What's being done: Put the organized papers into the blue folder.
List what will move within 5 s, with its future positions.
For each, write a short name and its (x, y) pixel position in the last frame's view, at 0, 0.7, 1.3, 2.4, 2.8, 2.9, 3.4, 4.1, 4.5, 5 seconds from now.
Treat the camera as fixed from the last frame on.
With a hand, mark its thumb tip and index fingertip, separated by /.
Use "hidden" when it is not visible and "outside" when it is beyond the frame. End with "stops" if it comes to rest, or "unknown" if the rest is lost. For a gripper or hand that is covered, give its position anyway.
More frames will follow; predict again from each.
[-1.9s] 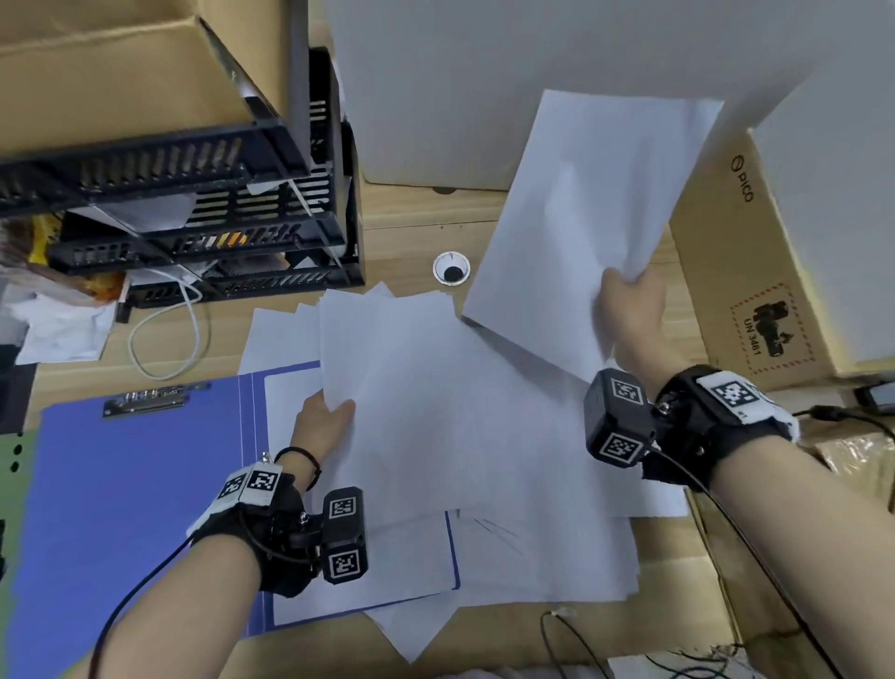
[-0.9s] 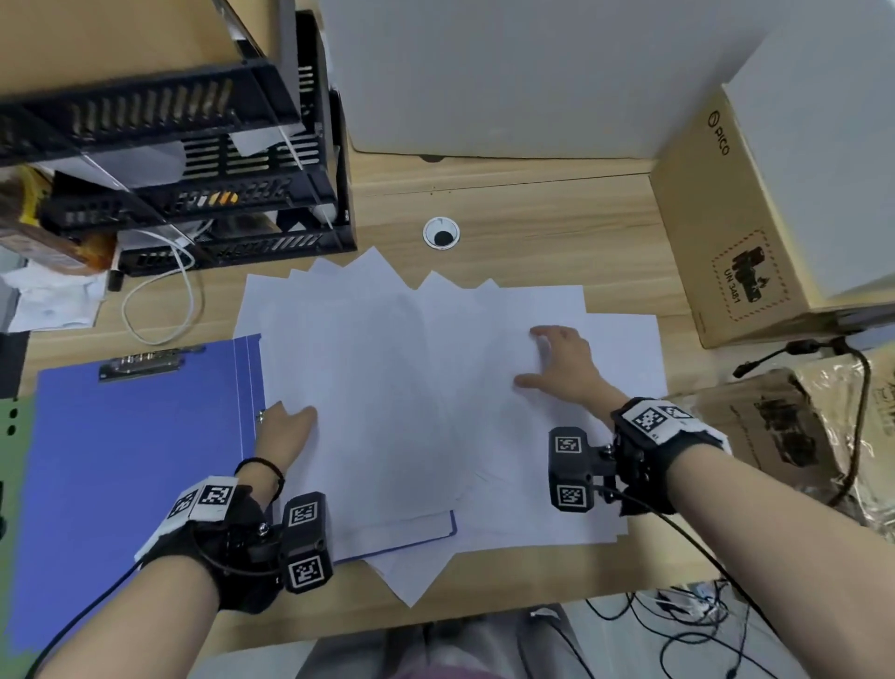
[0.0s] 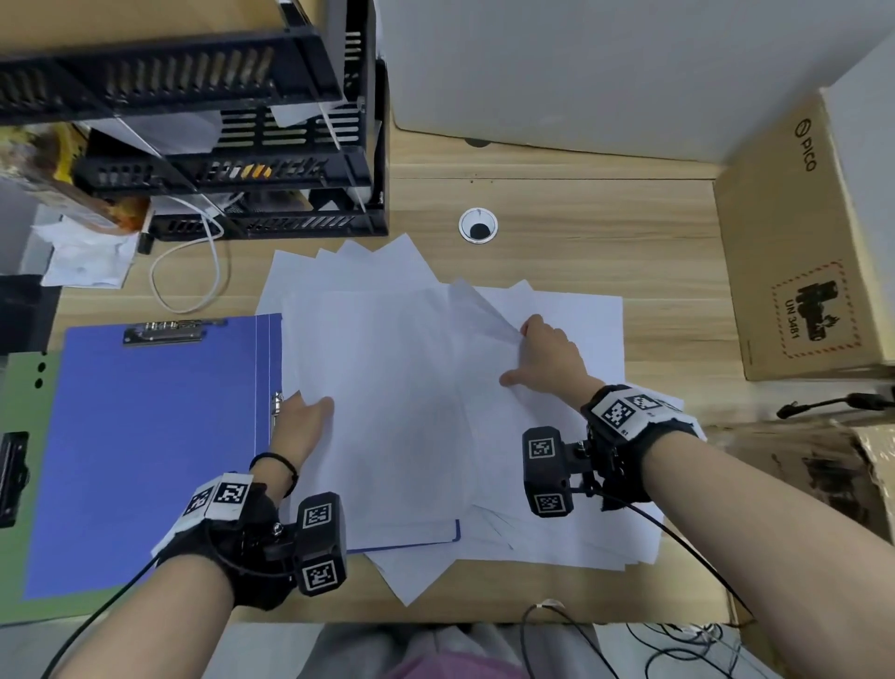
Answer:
stack of white papers: (375, 406) (414, 394) (411, 465) (403, 342) (406, 330) (407, 344) (422, 413) (406, 447) (421, 468) (421, 468)
white paper sheet: (515, 392) (584, 373) hidden hidden hidden hidden hidden hidden hidden hidden
fanned bunch of white sheets: (350, 270) (350, 270) (350, 270) (350, 270) (350, 270) (350, 270) (350, 270) (350, 270) (323, 277) (327, 280)
left hand: (327, 402)/(325, 410) (358, 401)/(362, 384) (330, 452)/(320, 459) (315, 385)/(302, 338) (306, 366)/(292, 319) (318, 390)/(306, 346) (342, 405)/(348, 383) (277, 337)/(285, 321) (283, 308)/(271, 278) (303, 299)/(301, 299)
right hand: (502, 379)/(527, 338) (655, 305)/(648, 297) (484, 427)/(499, 416) (467, 387)/(457, 338) (479, 377)/(454, 336) (465, 398)/(451, 358) (467, 407)/(456, 400) (420, 327)/(427, 322) (352, 294)/(374, 251) (346, 290)/(360, 253)

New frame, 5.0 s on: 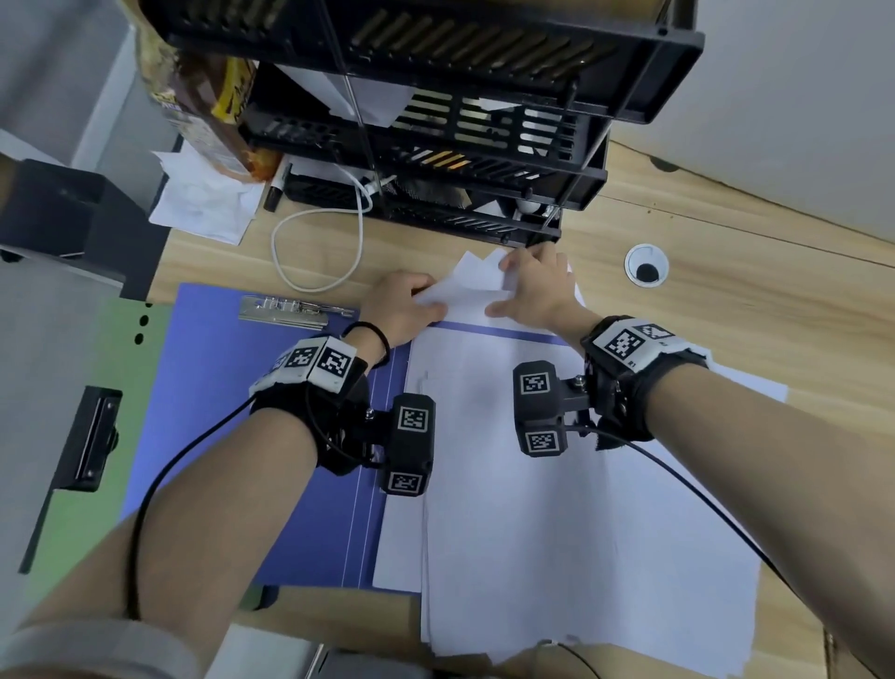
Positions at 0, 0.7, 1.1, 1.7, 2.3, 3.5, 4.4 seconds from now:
stack of white papers: (515, 507) (515, 507) (515, 507) (515, 507) (515, 507) (506, 462) (528, 514)
fanned bunch of white sheets: (468, 290) (486, 298) (500, 306) (850, 370) outside hidden hidden
left hand: (444, 309)/(441, 308) (442, 309)/(445, 277) (467, 334)/(411, 259) (564, 352)/(455, 278) (631, 469)/(609, 364) (458, 473)/(462, 448) (476, 475)/(465, 446)
right hand: (488, 307)/(507, 265) (499, 311)/(520, 282) (542, 287)/(558, 306) outside (830, 469)/(850, 507) (584, 556)/(593, 518) (613, 530)/(604, 519)

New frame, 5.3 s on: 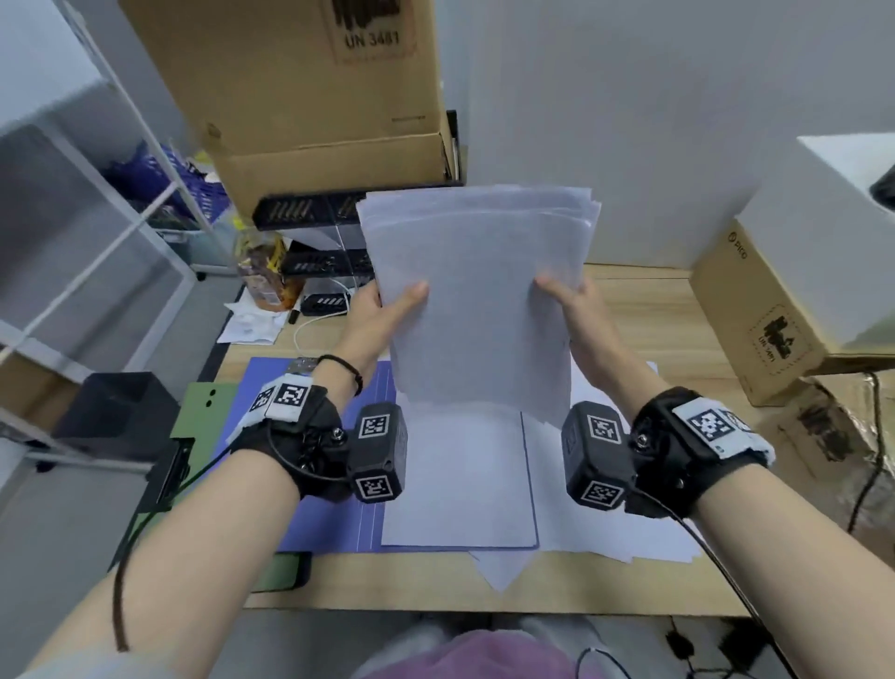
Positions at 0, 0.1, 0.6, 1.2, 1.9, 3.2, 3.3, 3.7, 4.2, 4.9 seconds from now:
stack of white papers: (480, 301) (473, 342) (485, 358) (482, 379) (469, 378) (481, 324) (480, 320) (470, 353) (462, 332) (481, 359)
left hand: (424, 287)/(421, 276) (427, 325)/(420, 306) (435, 334)/(429, 315) (445, 348)/(438, 333) (442, 360)/(434, 345) (421, 313)/(415, 301) (416, 318)/(411, 300) (399, 361)/(402, 346) (440, 361)/(435, 357) (423, 385)/(425, 360)
right hand: (532, 279)/(526, 270) (527, 325)/(519, 308) (564, 356)/(550, 322) (554, 375)/(534, 339) (541, 366)/(524, 369) (558, 317)/(548, 314) (557, 319)/(549, 308) (547, 355)/(534, 363) (529, 360)/(521, 351) (538, 358)/(525, 348)

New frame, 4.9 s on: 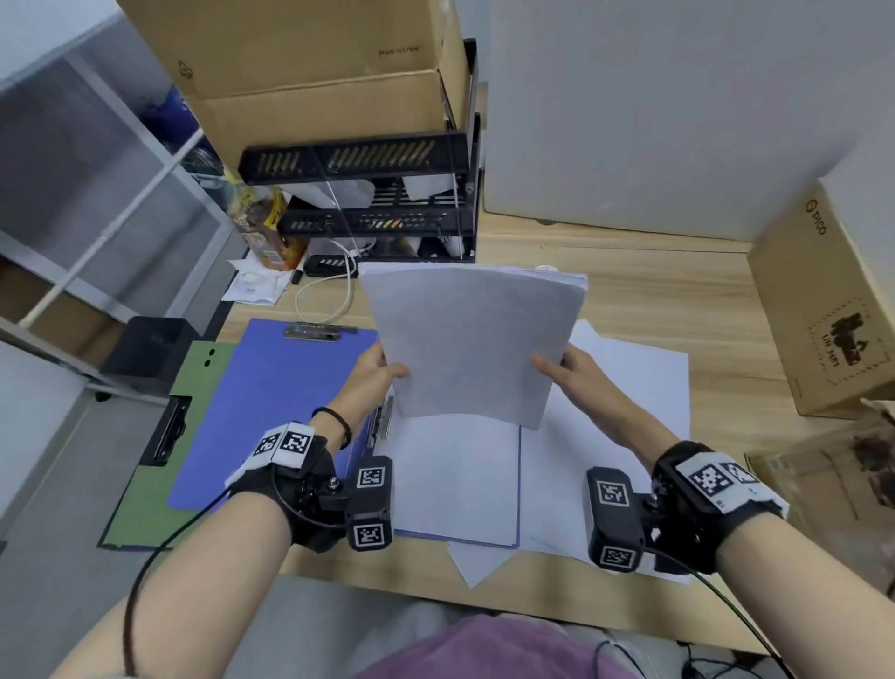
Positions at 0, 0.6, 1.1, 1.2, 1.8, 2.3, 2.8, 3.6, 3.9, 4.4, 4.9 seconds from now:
stack of white papers: (473, 343) (395, 424) (313, 435) (306, 430) (297, 424) stops
left hand: (405, 367)/(412, 339) (336, 392)/(349, 387) (257, 419)/(246, 417) (251, 413)/(240, 413) (240, 408)/(241, 406) (237, 382)/(246, 371) (242, 369)/(256, 367) (339, 326)/(354, 319) (343, 318)/(352, 324) (287, 313)/(298, 317) (293, 323)/(283, 327)
right hand: (530, 351)/(520, 336) (474, 377)/(469, 387) (383, 390)/(378, 399) (373, 384)/(367, 392) (361, 379)/(357, 385) (369, 362)/(371, 349) (376, 369)/(371, 357) (407, 346)/(399, 367) stops

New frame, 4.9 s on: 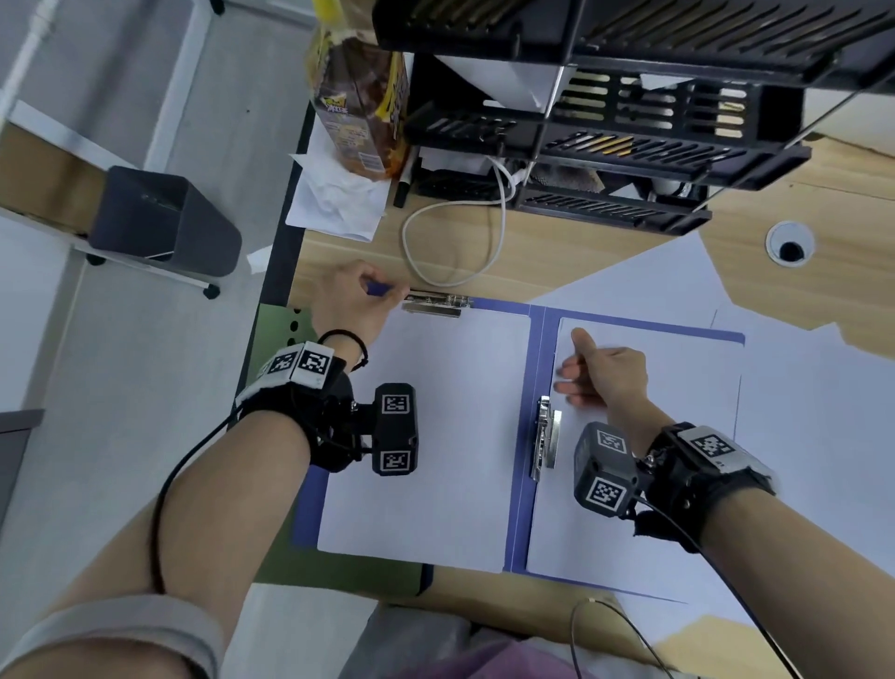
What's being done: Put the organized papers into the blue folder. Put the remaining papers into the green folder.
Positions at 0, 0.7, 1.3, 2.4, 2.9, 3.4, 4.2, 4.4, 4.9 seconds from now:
stack of white papers: (434, 434) (434, 434) (457, 465) hidden hidden hidden hidden hidden hidden
blue folder: (531, 434) (527, 428) (549, 466) (628, 449) (643, 440) (846, 376) outside outside outside
left hand: (409, 282)/(390, 282) (335, 383)/(330, 368) (362, 415)/(361, 403) (541, 512)/(557, 520) (598, 511)/(595, 467) (833, 422)/(812, 385) outside outside (845, 445)/(834, 391)
right hand: (571, 331)/(567, 365) (573, 402)/(566, 413) (588, 418)/(575, 430) (765, 550)/(750, 554) (737, 569)/(720, 570) outside outside outside outside

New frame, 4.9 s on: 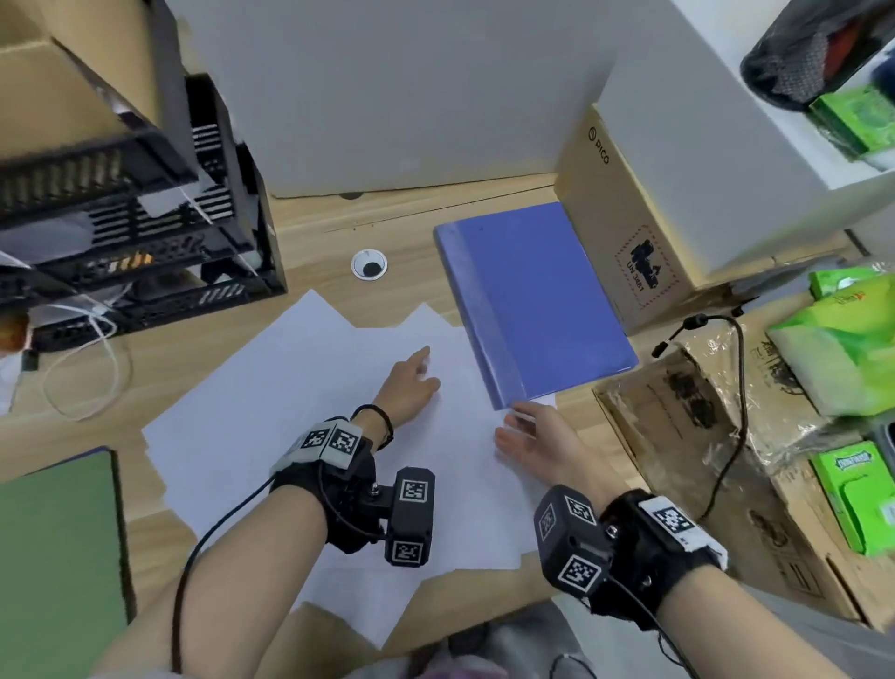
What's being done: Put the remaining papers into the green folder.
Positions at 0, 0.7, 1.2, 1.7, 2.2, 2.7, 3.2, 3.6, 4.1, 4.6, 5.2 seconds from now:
loose batch of white papers: (406, 469) (347, 473) (363, 471) (414, 453) (429, 456) (366, 470) (260, 562) (250, 597) (297, 526) (309, 501) (311, 527)
left hand: (436, 380)/(429, 346) (220, 544)/(221, 506) (239, 497)/(230, 469) (303, 459)/(291, 437) (371, 451)/(362, 439) (268, 467)/(264, 436) (138, 619)/(130, 590) (137, 653)/(130, 616) (113, 627)/(116, 607) (144, 574)/(152, 544) (125, 610)/(149, 562)
right hand: (509, 410)/(516, 415) (336, 529)/(347, 487) (381, 480)/(376, 463) (485, 469)/(499, 447) (489, 474)/(502, 449) (444, 454)/(454, 432) (243, 512)/(266, 456) (191, 576)/(187, 530) (337, 456)/(335, 459) (330, 466)/(331, 464) (303, 434)/(303, 439)

